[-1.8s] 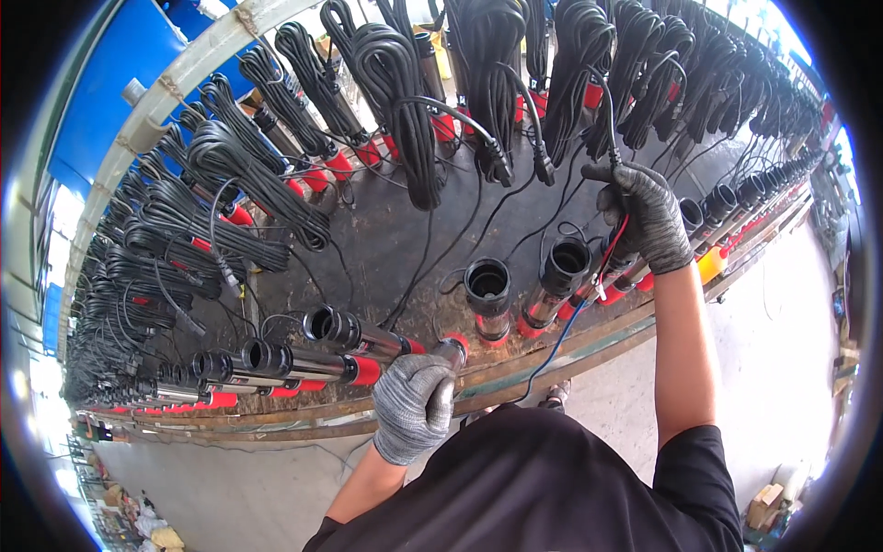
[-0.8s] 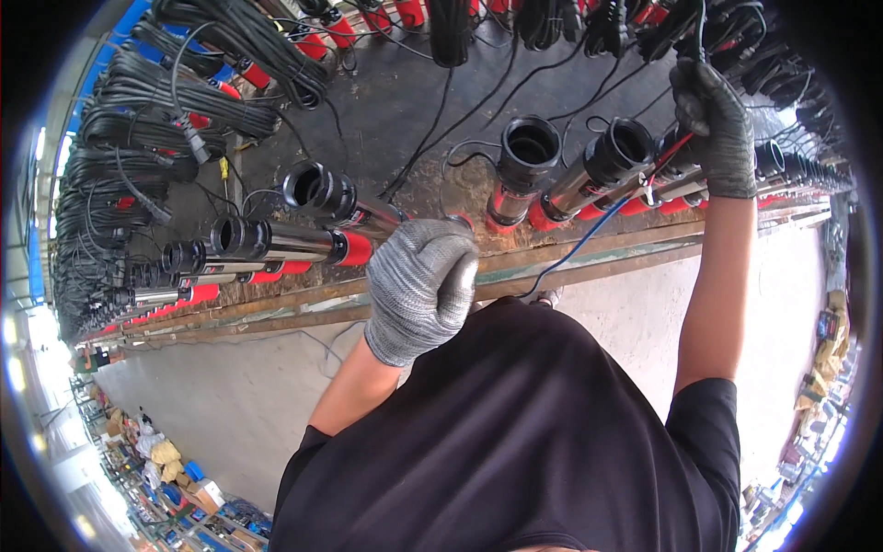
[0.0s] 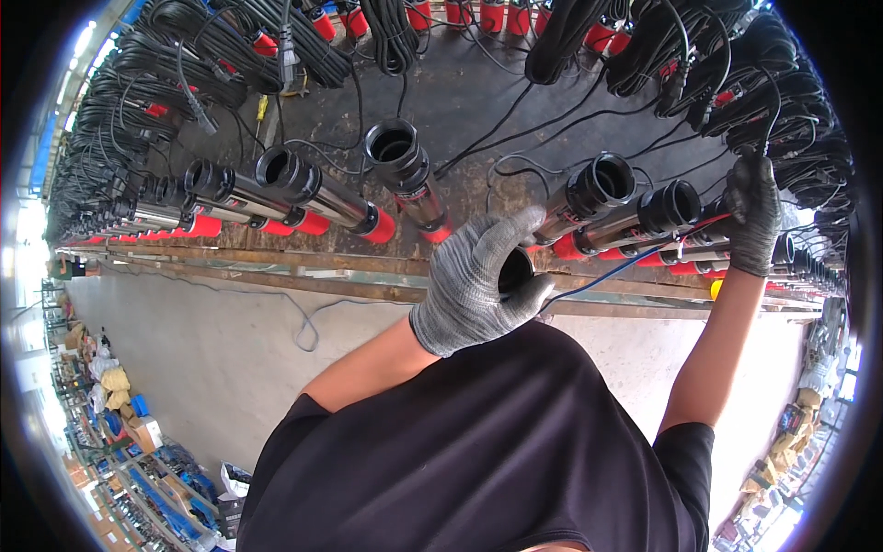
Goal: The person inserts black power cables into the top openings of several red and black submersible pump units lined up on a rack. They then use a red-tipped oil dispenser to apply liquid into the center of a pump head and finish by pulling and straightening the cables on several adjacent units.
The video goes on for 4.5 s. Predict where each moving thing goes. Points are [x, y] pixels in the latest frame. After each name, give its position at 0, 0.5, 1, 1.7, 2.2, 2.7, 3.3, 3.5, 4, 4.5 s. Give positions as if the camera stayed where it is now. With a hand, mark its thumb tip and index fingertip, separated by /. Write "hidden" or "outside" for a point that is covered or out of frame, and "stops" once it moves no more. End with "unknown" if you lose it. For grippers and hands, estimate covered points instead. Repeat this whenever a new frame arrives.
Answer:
steel submersible pump with red base: [508, 268] [510, 269] [503, 254] [505, 204] [492, 204] [518, 212] [498, 198] stops
steel submersible pump with red base: [582, 200] [582, 200] [582, 200] [582, 200] [582, 200] [582, 200] [582, 227] [586, 230] [585, 230] [605, 247]
test connector with red and blue wires: [731, 210] [734, 211] [729, 211] [809, 250] [839, 273] [777, 193] [776, 232] stops
black power cable with plug: [763, 152] [763, 153] [761, 152] [730, 129] stops
black power cable with plug: hidden hidden hidden hidden hidden [782, 142] [782, 180] [788, 182] [791, 183] [795, 187]
left hand: [549, 276]/[540, 210] [550, 280]/[540, 215] [541, 257]/[536, 197] [505, 150]/[512, 113] [478, 134]/[489, 117] [511, 140]/[510, 109] [595, 143]/[591, 125] [595, 137]/[590, 121] [593, 139]/[588, 125] [620, 195]/[618, 183]
right hand: [765, 162]/[743, 148] [764, 163]/[742, 148] [761, 163]/[745, 148] [839, 219]/[824, 196] unknown

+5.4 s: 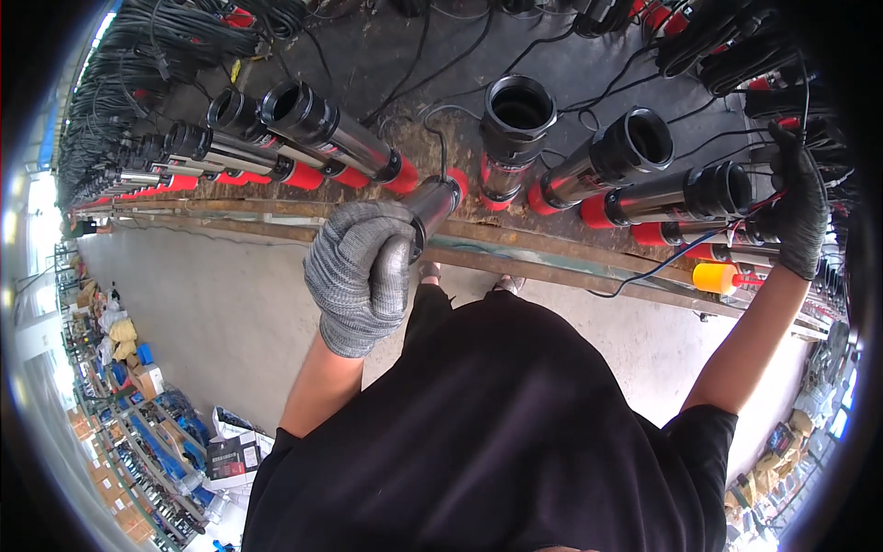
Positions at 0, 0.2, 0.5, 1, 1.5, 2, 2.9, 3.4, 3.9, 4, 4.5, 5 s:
steel submersible pump with red base: [425, 214] [421, 209] [418, 210] [413, 214] [412, 225] [434, 249] [459, 244] [443, 154] [443, 156] [435, 161] [411, 167] [462, 182]
test connector with red and blue wires: [780, 193] [778, 196] [780, 199] [780, 201] [780, 200] [779, 200] [783, 217] [773, 199] [771, 145] [759, 136] [806, 199] [771, 202]
black power cable with plug: [800, 138] [800, 141] [801, 142] [798, 140] [799, 137] [801, 131] [804, 157] [764, 114] [737, 21] [725, 7] [771, 103] [771, 103]
left hand: [404, 233]/[401, 225] [389, 235]/[390, 228] [389, 244]/[392, 237] [416, 247]/[410, 237] [442, 240]/[423, 213] [491, 245]/[422, 172] [493, 230]/[449, 184] [431, 70]/[423, 32] [424, 61]/[425, 35] [410, 70]/[409, 45] [396, 77]/[402, 56] [482, 74]/[472, 35]
right hand: [789, 145]/[776, 128] [794, 153]/[780, 133] [800, 156]/[788, 140] [800, 154]/[789, 141] [800, 149]/[787, 136] [804, 151]/[785, 137] [801, 157]/[789, 144] [791, 144]/[776, 131] [745, 42]/[738, 11] [730, 34]/outside unknown

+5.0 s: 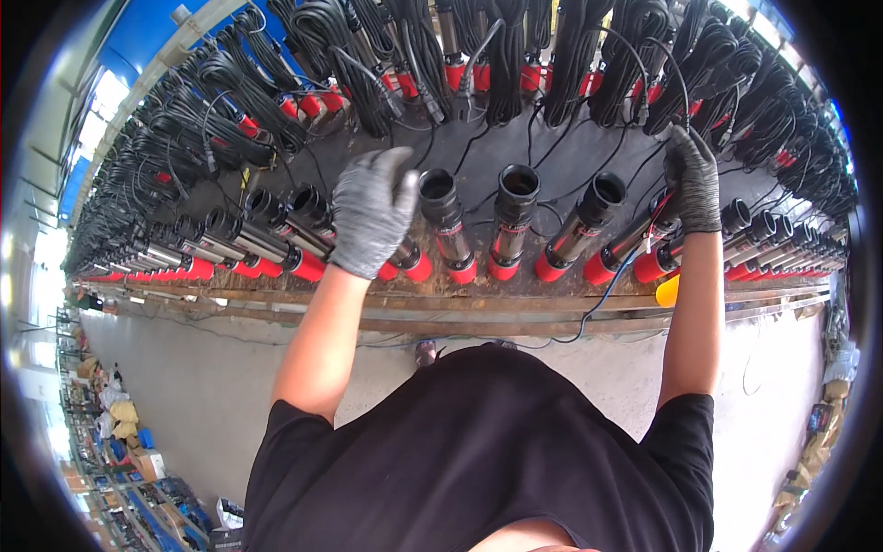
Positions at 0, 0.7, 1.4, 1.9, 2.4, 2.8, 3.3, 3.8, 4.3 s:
steel submersible pump with red base: [447, 225] [453, 237] [457, 242] [457, 238] [460, 257] [468, 273] [470, 264] [463, 264] [462, 264]
left hand: [414, 174]/[405, 151] [453, 161]/[449, 153] [449, 161]/[446, 154] [444, 161]/[444, 154] [461, 229]/[461, 211] [468, 289]/[467, 286] [464, 273]/[464, 271] [471, 288]/[471, 280] [469, 289]/[468, 282]
right hand: [678, 128]/[670, 120] [682, 132]/[667, 122] [687, 131]/[671, 119] [681, 144]/[673, 132] [683, 136]/[673, 124] [694, 134]/[682, 126] [694, 137]/[682, 131] stops

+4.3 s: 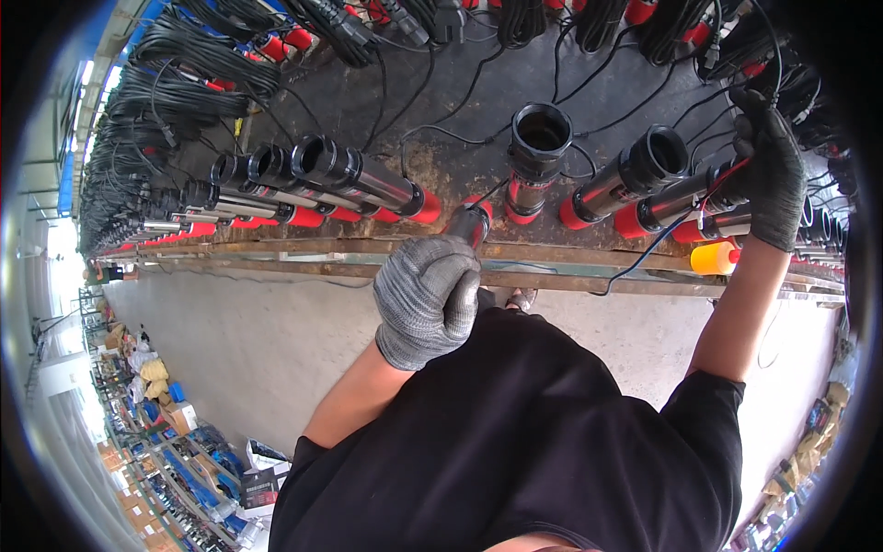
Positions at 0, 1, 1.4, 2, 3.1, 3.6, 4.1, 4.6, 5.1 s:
steel submersible pump with red base: [465, 232] [461, 241] [465, 247] [463, 226] [438, 160] stops
steel submersible pump with red base: [534, 161] [534, 161] [534, 161] [534, 161] [534, 161] [548, 213] [538, 182] stops
test connector with red and blue wires: [745, 160] [755, 173] [752, 172] [751, 175] [808, 189] [795, 197] [792, 191] [795, 195] [793, 188]
black power cable with plug: [771, 102] [788, 110] [786, 109] [787, 109] hidden hidden hidden hidden hidden
black power cable with plug: hidden hidden hidden hidden [794, 131] [804, 137] [802, 134] [809, 137] [810, 139]
left hand: [472, 269]/[470, 263] [501, 253]/[462, 187] [496, 255]/[467, 195] [492, 228]/[460, 167] [536, 135]/[541, 84] [582, 198]/[596, 172] [561, 113]/[562, 93] [560, 111]/[561, 93] [569, 140]/[571, 118]
right hand: [768, 109]/[745, 91] [783, 116]/[763, 101] [781, 114]/[760, 95] [783, 115]/[766, 100] [812, 117]/[805, 107] [807, 140]/[786, 124] [807, 145]/[787, 132] stops

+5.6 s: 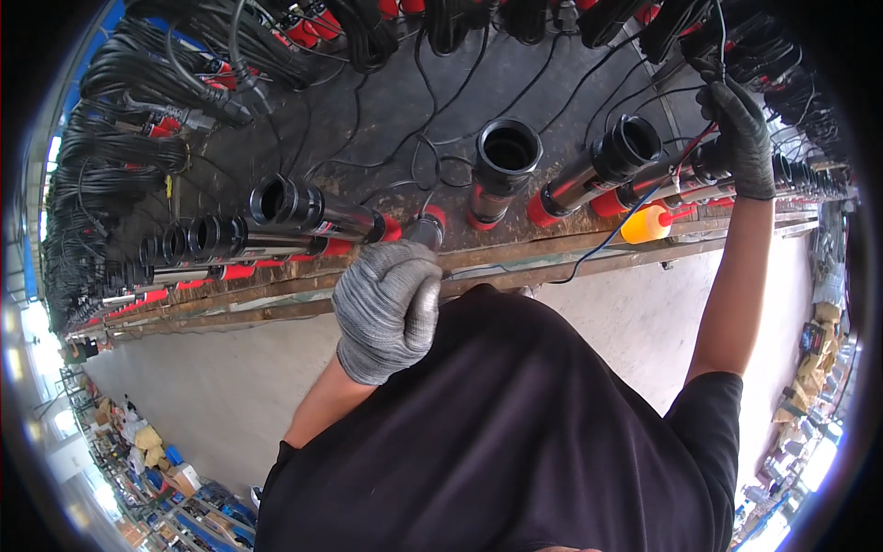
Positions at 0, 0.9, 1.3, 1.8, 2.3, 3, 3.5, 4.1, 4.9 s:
steel submersible pump with red base: [419, 241] [420, 241] [416, 245] [414, 261] [419, 269] [418, 259] [394, 210] [397, 194] [397, 194]
steel submersible pump with red base: [499, 171] [499, 171] [499, 171] [499, 171] [499, 171] [499, 171] [499, 171] [499, 171] [509, 191]
test connector with red and blue wires: [713, 124] [716, 140] [721, 132] [715, 137] [728, 138] [727, 135] [719, 139] [711, 97] [755, 149]
black power cable with plug: [722, 76] [729, 78] [731, 77] [730, 75] [747, 77] [741, 76] [718, 70] [680, 2] hidden
left hand: [435, 275]/[435, 267] [425, 260]/[425, 254] [431, 260]/[429, 257] [440, 263]/[430, 243] [457, 269]/[402, 208] [452, 258]/[399, 201] [415, 196]/[384, 154] [506, 136]/[497, 97] [504, 122]/[505, 98]
right hand: [721, 88]/[703, 71] [731, 89]/[703, 72] [733, 88]/[706, 73] [729, 87]/[705, 75] [745, 85]/[724, 75] [742, 87]/[726, 76] [729, 91]/[713, 77] [695, 9]/[669, 5] [762, 90]/[749, 88]

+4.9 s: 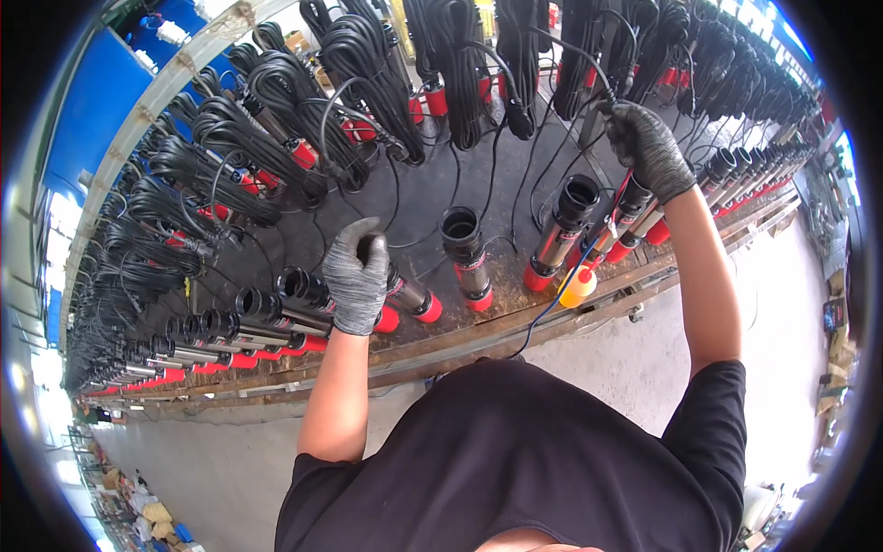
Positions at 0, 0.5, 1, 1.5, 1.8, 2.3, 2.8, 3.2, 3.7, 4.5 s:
steel submersible pump with red base: [397, 286] [405, 287] [398, 288] [418, 316] [418, 316] [419, 315] [412, 323] [419, 341] [422, 344] [417, 338]
black power cable with plug: [611, 102] [603, 105] [618, 111] [618, 112] [619, 113] [620, 113] [622, 113] [627, 111] [643, 97] [636, 100]
left hand: [378, 239]/[374, 223] [374, 239]/[370, 223] [380, 244]/[377, 228] [422, 336]/[422, 330] [418, 329]/[418, 324] [422, 332]/[421, 326] [431, 335]/[426, 331] [437, 332]/[423, 312] [447, 333]/[408, 298] [440, 327]/[404, 292]
right hand: [615, 106]/[604, 112] [605, 117]/[595, 106] [613, 126]/[603, 120] [620, 122]/[602, 120] [621, 119]/[602, 118] [621, 122]/[602, 120] [624, 120]/[604, 119] [626, 115]/[609, 117] [644, 107]/[628, 109] [637, 107]/[626, 113]

